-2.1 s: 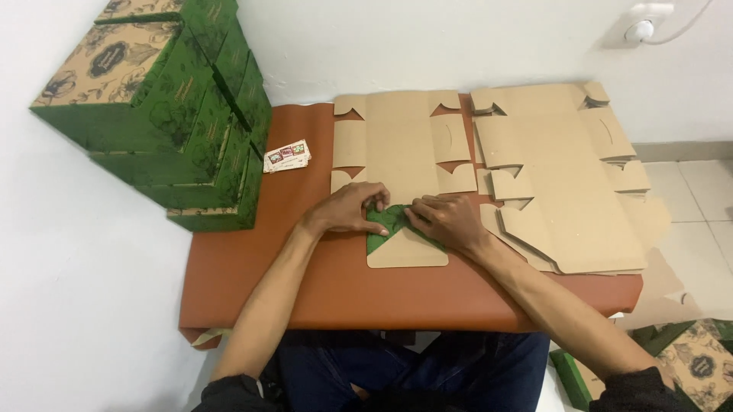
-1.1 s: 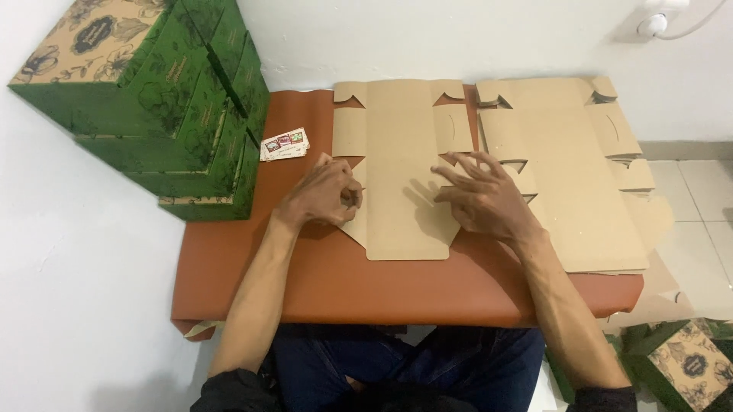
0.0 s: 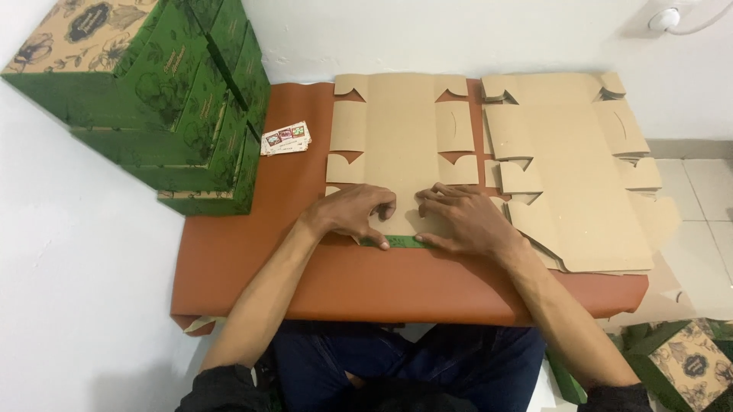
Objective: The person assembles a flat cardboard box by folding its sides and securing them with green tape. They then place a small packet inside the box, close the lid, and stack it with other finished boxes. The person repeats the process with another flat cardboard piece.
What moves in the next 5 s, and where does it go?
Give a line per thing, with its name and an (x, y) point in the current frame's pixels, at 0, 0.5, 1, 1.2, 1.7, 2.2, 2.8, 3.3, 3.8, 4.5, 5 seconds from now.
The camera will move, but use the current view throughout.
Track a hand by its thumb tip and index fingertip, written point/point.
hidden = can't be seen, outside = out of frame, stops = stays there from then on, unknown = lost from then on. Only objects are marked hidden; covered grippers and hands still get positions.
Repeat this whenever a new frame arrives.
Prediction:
green and kraft cardboard box blank: (403, 159) (403, 158) (402, 157) (406, 157) (406, 157) (405, 157) (405, 157) (407, 156) (405, 146) (422, 143) (401, 161)
left hand: (385, 253)/(383, 220) (394, 237)/(389, 213) (361, 181)/(341, 153) (365, 182)/(348, 150) (392, 202)/(387, 156) (393, 188)/(389, 141) (351, 184)/(370, 175) (386, 241)/(388, 238) (385, 183)/(379, 165) (376, 155)/(353, 116) (360, 147)/(355, 136)
right hand: (412, 239)/(424, 218) (423, 208)/(430, 201) (441, 191)/(458, 144) (429, 192)/(428, 151) (425, 192)/(417, 171) (426, 194)/(419, 161) (463, 180)/(482, 165) (464, 181)/(452, 186) (460, 179)/(458, 173) (468, 165)/(484, 138) (432, 174)/(446, 149)

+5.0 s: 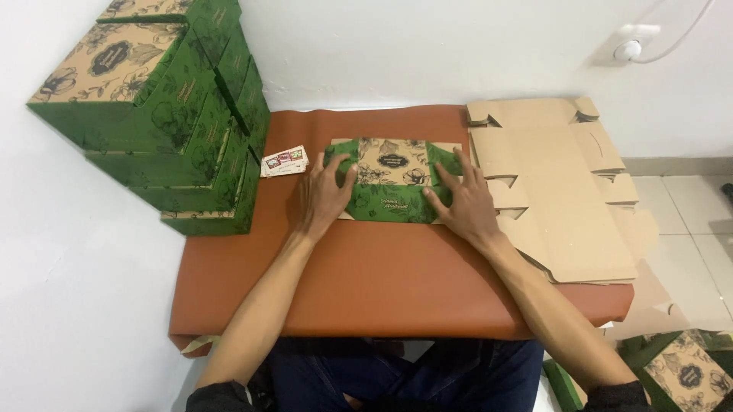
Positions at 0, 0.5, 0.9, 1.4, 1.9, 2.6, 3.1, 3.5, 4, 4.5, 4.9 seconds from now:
green and kraft cardboard box blank: (394, 180) (393, 181) (392, 180) (394, 181) (395, 177) (396, 179) (392, 191) (390, 191) (392, 195) (388, 239) (385, 238)
left hand: (355, 167)/(350, 157) (369, 191)/(377, 170) (395, 201)/(385, 173) (366, 178)/(350, 148) (371, 183)/(337, 123) (358, 194)/(373, 189) (354, 206)/(371, 204) (399, 208)/(392, 181) (395, 221)/(392, 195) (374, 258)/(382, 235) (379, 216)/(382, 193)
right hand: (424, 191)/(436, 167) (413, 201)/(413, 183) (411, 204)/(410, 180) (430, 187)/(427, 165) (423, 195)/(443, 147) (438, 183)/(442, 168) (428, 210)/(426, 210) (411, 207)/(405, 187) (410, 219)/(410, 205) (409, 220)/(395, 203) (406, 226)/(392, 206)

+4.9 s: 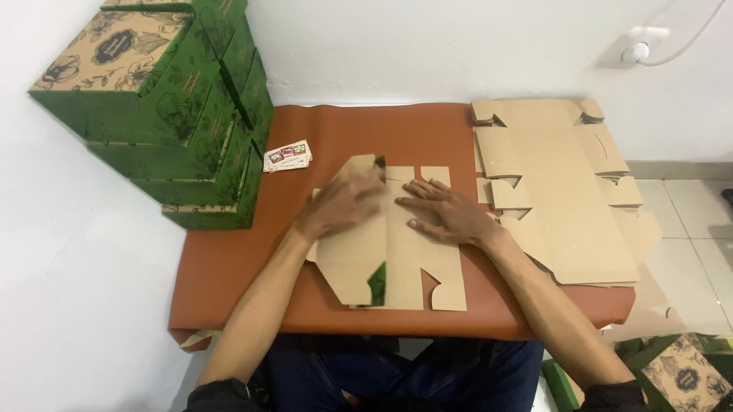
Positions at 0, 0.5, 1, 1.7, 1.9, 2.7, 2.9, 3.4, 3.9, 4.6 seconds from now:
green and kraft cardboard box blank: (387, 236) (382, 231) (382, 230) (386, 239) (379, 230) (379, 188) (381, 185) (383, 176) stops
left hand: (382, 213)/(386, 191) (357, 157)/(337, 141) (365, 172)/(339, 149) (378, 243)/(385, 202) (362, 231)/(404, 203) (386, 153)/(405, 127) (385, 150)/(402, 122) (381, 209)/(388, 186) (384, 209)/(386, 185) (382, 211)/(382, 189)
right hand: (409, 224)/(394, 204) (408, 217)/(395, 198) (408, 216)/(397, 196) (420, 202)/(421, 188) (431, 184)/(429, 175) (413, 214)/(415, 184) (415, 215)/(416, 189) (421, 208)/(418, 185) (419, 228)/(424, 197) (431, 214)/(434, 195)

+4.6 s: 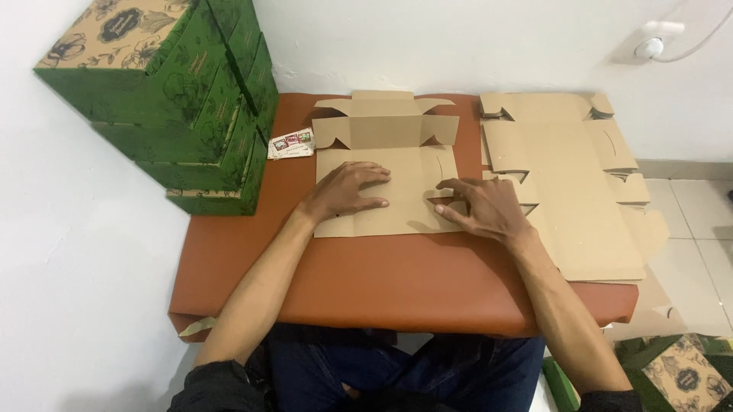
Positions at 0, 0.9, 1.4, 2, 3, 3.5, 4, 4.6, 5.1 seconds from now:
green and kraft cardboard box blank: (386, 165) (386, 165) (386, 165) (386, 163) (388, 160) (384, 157) (383, 156) (392, 171) (399, 184)
left hand: (387, 204)/(388, 182) (348, 175)/(326, 200) (375, 225)/(378, 209) (384, 216)/(376, 208) (377, 202)/(382, 193) (392, 193)/(399, 166) (392, 203)/(396, 173) (378, 188)/(382, 208) (376, 247)/(392, 208)
right hand: (437, 208)/(440, 189) (413, 223)/(418, 218) (412, 226)/(418, 220) (422, 224)/(416, 198) (423, 205)/(427, 193) (404, 211)/(401, 173) (406, 207)/(401, 179) (432, 205)/(433, 218) (436, 197)/(447, 164)

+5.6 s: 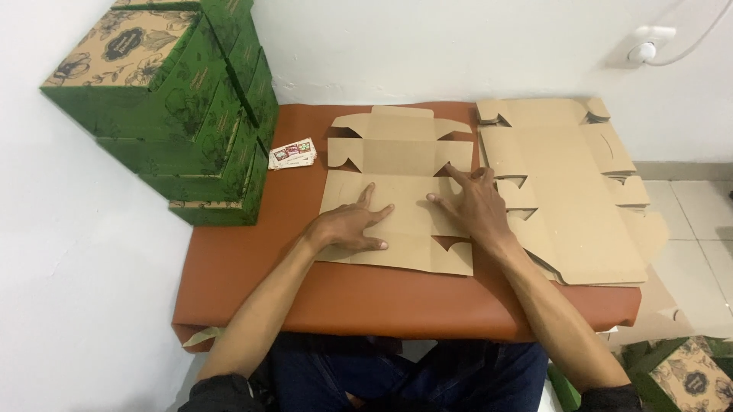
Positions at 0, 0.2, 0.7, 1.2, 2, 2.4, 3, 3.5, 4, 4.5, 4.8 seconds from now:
green and kraft cardboard box blank: (399, 190) (399, 191) (399, 188) (397, 188) (396, 185) (397, 185) (397, 186) (397, 184) (397, 187) (397, 187) (433, 182)
left hand: (384, 248)/(395, 210) (384, 249)/(394, 209) (385, 248)/(394, 208) (383, 248)/(392, 208) (346, 178)/(352, 171) (343, 158)/(344, 164) (388, 206)/(390, 190) (403, 201)/(393, 175) (356, 208)/(358, 168) (335, 200)/(350, 166) (351, 181)/(359, 141)
right hand: (427, 198)/(446, 168) (440, 185)/(446, 170) (461, 167)/(454, 157) (458, 171)/(453, 148) (413, 211)/(406, 196) (410, 215)/(406, 195) (408, 217)/(405, 197) (417, 206)/(409, 189) (456, 170)/(467, 146) (486, 154)/(479, 131) (511, 165)/(530, 132)

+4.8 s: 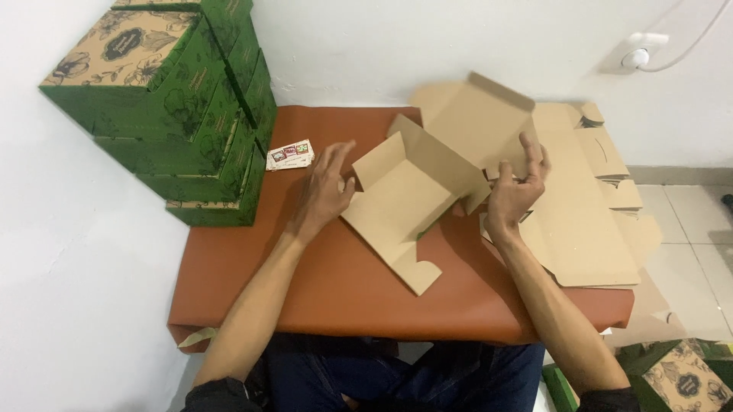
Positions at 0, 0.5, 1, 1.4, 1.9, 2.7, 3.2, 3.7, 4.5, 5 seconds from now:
green and kraft cardboard box blank: (429, 183) (422, 183) (430, 168) (433, 164) (434, 164) (436, 161) (438, 160) (439, 158) (429, 156) (419, 153)
left hand: (348, 182)/(356, 142) (359, 247)/(383, 228) (382, 228)/(388, 224) (389, 199)/(383, 199) (391, 198)/(394, 177) (398, 203)/(402, 189) (393, 196)/(399, 184) (394, 197)/(398, 190) stops
right hand: (506, 167)/(525, 135) (454, 217)/(437, 201) (429, 197)/(426, 191) (423, 196)/(421, 193) (421, 197)/(417, 193) (417, 200)/(413, 177) (495, 212)/(449, 184) (441, 196)/(436, 188) (420, 200)/(430, 193) (422, 204)/(417, 188)

